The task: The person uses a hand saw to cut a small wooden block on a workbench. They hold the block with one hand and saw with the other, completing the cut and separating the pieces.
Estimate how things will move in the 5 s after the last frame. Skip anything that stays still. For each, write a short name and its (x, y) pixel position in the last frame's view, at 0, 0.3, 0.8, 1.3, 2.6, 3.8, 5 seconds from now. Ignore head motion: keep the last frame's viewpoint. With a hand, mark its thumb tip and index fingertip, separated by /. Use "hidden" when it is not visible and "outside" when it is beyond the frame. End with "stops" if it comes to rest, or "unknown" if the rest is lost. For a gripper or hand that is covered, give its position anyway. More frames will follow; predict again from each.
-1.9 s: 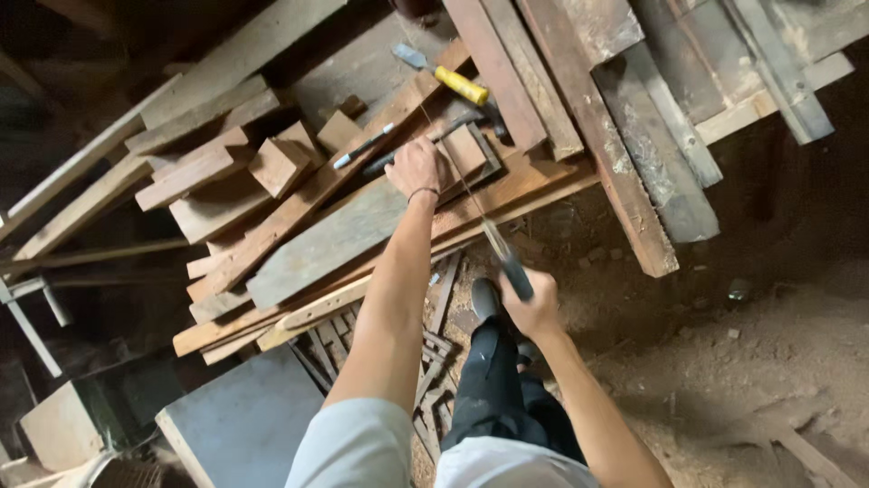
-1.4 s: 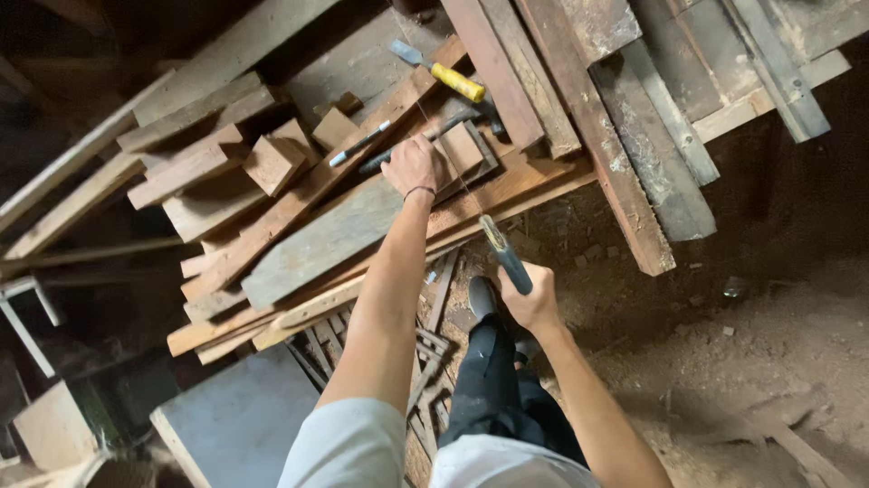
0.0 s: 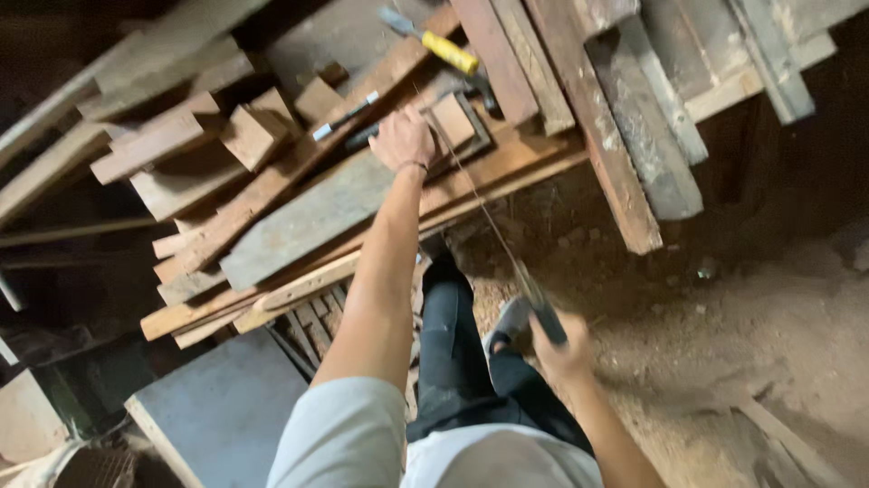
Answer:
hand saw with dark handle: (492, 224) (462, 179) (466, 177) (461, 161) (481, 209) (464, 178) (462, 173)
right hand: (529, 311)/(531, 320) (494, 252)/(499, 268) (501, 256)/(501, 272) (499, 246)/(507, 263) (513, 296)/(512, 313) (501, 267)/(500, 285) (493, 262)/(498, 280)

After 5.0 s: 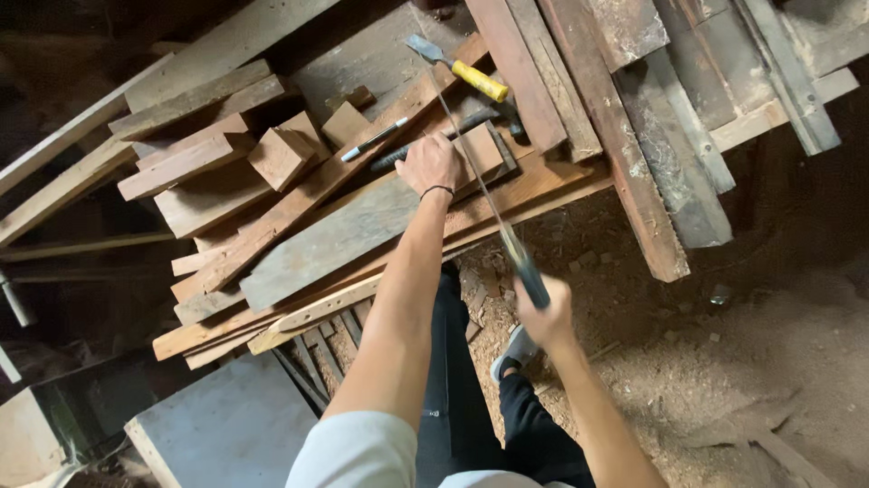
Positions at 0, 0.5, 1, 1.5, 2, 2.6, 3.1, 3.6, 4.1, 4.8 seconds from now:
hand saw with dark handle: (489, 199) (494, 207) (480, 181) (480, 180) (485, 194) (487, 198) (480, 186) (500, 188) (516, 193) (529, 230)
small wooden block: (463, 157) (464, 159) (463, 160) (461, 157) (463, 156) (461, 157) (456, 162) (458, 159) (461, 164) (432, 204)
left hand: (436, 135)/(439, 152) (435, 135)/(438, 149) (434, 136)/(437, 150) (434, 136)/(436, 154) (435, 135)/(439, 152) (434, 135)/(436, 151) (434, 133)/(436, 149) (431, 131)/(437, 147) (480, 193)/(449, 141) (446, 227)/(414, 193)
right hand: (519, 288)/(523, 306) (527, 301)/(526, 318) (515, 270)/(517, 287) (514, 272)/(515, 290) (519, 284)/(522, 302) (521, 290)/(519, 305) (516, 272)/(516, 287) (543, 285)/(543, 300) (553, 278)/(560, 289) (552, 286)/(563, 296)

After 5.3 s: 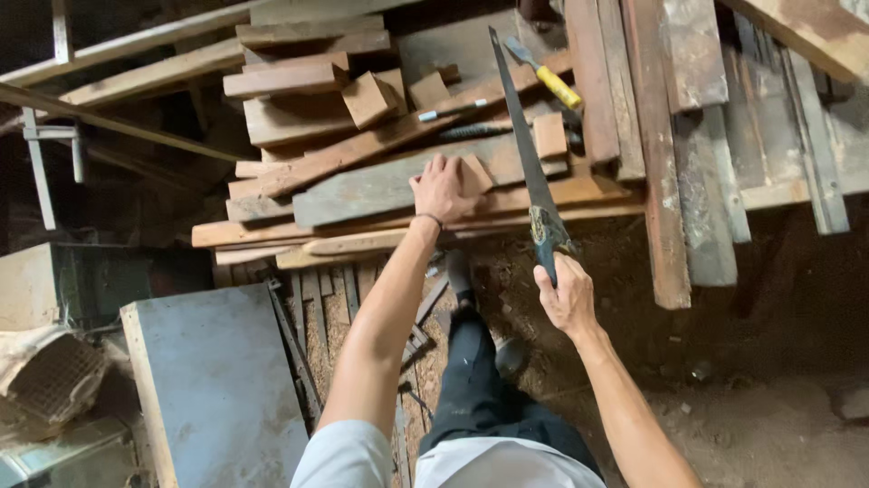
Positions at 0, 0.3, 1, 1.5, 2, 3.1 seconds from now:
hand saw with dark handle: (532, 169) (521, 121) (500, 55) (497, 36) stops
small wooden block: (470, 176) (464, 173) (381, 99) (383, 102) (381, 90) (382, 91)
reddish-brown sandpaper roll: (535, 8) (535, 8) (535, 8) (535, 8) (535, 8) (505, 16)
left hand: (480, 202)/(458, 159) (473, 197)/(456, 151) (393, 124)/(377, 75) (398, 126)/(383, 64) (404, 128)/(379, 55) (404, 88)/(355, 83)
right hand: (538, 266)/(548, 268) (518, 215)/(529, 217) (498, 158)/(516, 150) (475, 136)/(481, 133) (510, 82)/(516, 79) (524, 2)/outside

